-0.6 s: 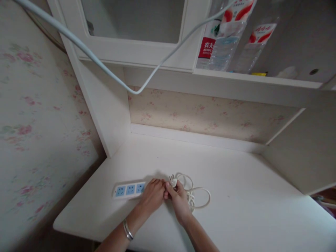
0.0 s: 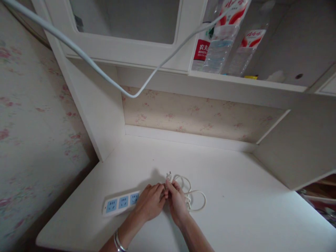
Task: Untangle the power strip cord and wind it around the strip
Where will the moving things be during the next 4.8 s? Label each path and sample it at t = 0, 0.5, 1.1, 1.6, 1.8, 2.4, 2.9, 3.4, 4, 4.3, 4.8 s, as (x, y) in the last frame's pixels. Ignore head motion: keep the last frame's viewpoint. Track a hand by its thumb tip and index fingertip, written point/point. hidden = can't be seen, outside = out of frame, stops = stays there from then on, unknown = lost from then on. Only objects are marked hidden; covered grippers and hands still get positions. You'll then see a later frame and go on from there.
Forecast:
white power strip with blue sockets and cord: (124, 202) (125, 198) (125, 198) (124, 199) (123, 199) (124, 200) (121, 201) (124, 202) (118, 198) (118, 195) (112, 190)
left hand: (164, 195)/(166, 195) (166, 191)/(165, 193) (164, 190)/(163, 193) (163, 186)/(162, 190) (162, 184)/(160, 188) (162, 186)/(162, 186) (166, 187)/(164, 187) (167, 192)/(169, 192) (162, 186)/(160, 195) (163, 187)/(160, 192) (153, 178)/(150, 182)
right hand: (169, 180)/(168, 185) (171, 202)/(167, 189) (169, 207)/(165, 194) (163, 213)/(159, 203) (163, 210)/(161, 205) (174, 193)/(173, 184) (170, 190)/(163, 182) (166, 192)/(165, 193) (178, 189)/(178, 195) (194, 181)/(195, 188) (219, 192)/(220, 200)

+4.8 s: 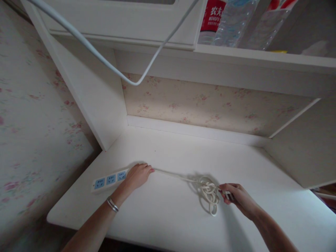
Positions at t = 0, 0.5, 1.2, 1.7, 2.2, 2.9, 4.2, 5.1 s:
white power strip with blue sockets and cord: (112, 179) (118, 182) (125, 185) (125, 184) (125, 184) (134, 165) (130, 156) (130, 152)
left hand: (153, 169)/(150, 172) (157, 166)/(157, 167) (161, 173)/(167, 170) (165, 178)/(166, 164) (159, 176)/(165, 170) (134, 174)/(130, 167) (131, 165)/(123, 159) (170, 171)/(169, 176)
right hand: (222, 187)/(222, 195) outside/(182, 242) (163, 174)/(165, 181) (166, 172)/(164, 178) (173, 193)/(170, 189) (162, 155)/(158, 148) (174, 178)/(169, 179) (169, 172)/(165, 170)

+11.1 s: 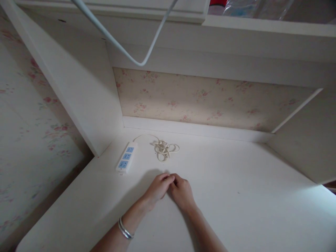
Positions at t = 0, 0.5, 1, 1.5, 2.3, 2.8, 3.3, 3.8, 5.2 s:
right hand: (172, 180)/(168, 181) (171, 157)/(175, 150) (166, 152)/(166, 147) (175, 185)/(174, 168) (173, 184)/(173, 174) (174, 180)/(174, 176) (179, 178)/(177, 174) (180, 179)/(177, 172) (183, 176)/(178, 171)

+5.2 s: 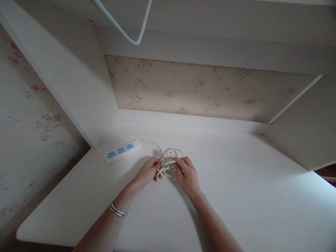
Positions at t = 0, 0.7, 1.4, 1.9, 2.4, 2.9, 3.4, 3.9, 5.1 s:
left hand: (164, 163)/(164, 165) (164, 162)/(164, 163) (163, 157)/(159, 154) (159, 155)/(161, 159) (158, 155)/(157, 159) (166, 169)/(165, 171) (162, 167)/(170, 159) (164, 161)/(166, 159) (156, 157)/(154, 161)

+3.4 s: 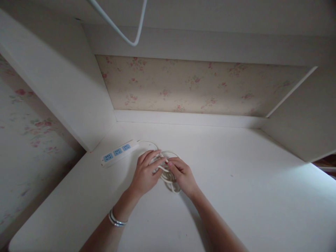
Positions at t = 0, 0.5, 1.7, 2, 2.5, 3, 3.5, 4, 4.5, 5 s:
left hand: (160, 168)/(168, 159) (162, 162)/(164, 160) (153, 158)/(151, 162) (162, 164)/(163, 167) (164, 168)/(166, 168) (160, 164)/(163, 168) (159, 161)/(161, 163) (159, 158)/(162, 162) (161, 162)/(162, 160) (159, 159)/(155, 157)
right hand: (169, 164)/(164, 165) (178, 163)/(178, 152) (184, 157)/(182, 151) (181, 160)/(179, 150) (175, 166)/(175, 149) (169, 175)/(173, 169) (170, 172)/(171, 158) (169, 171)/(168, 163) (170, 165)/(170, 159) (171, 165)/(168, 158)

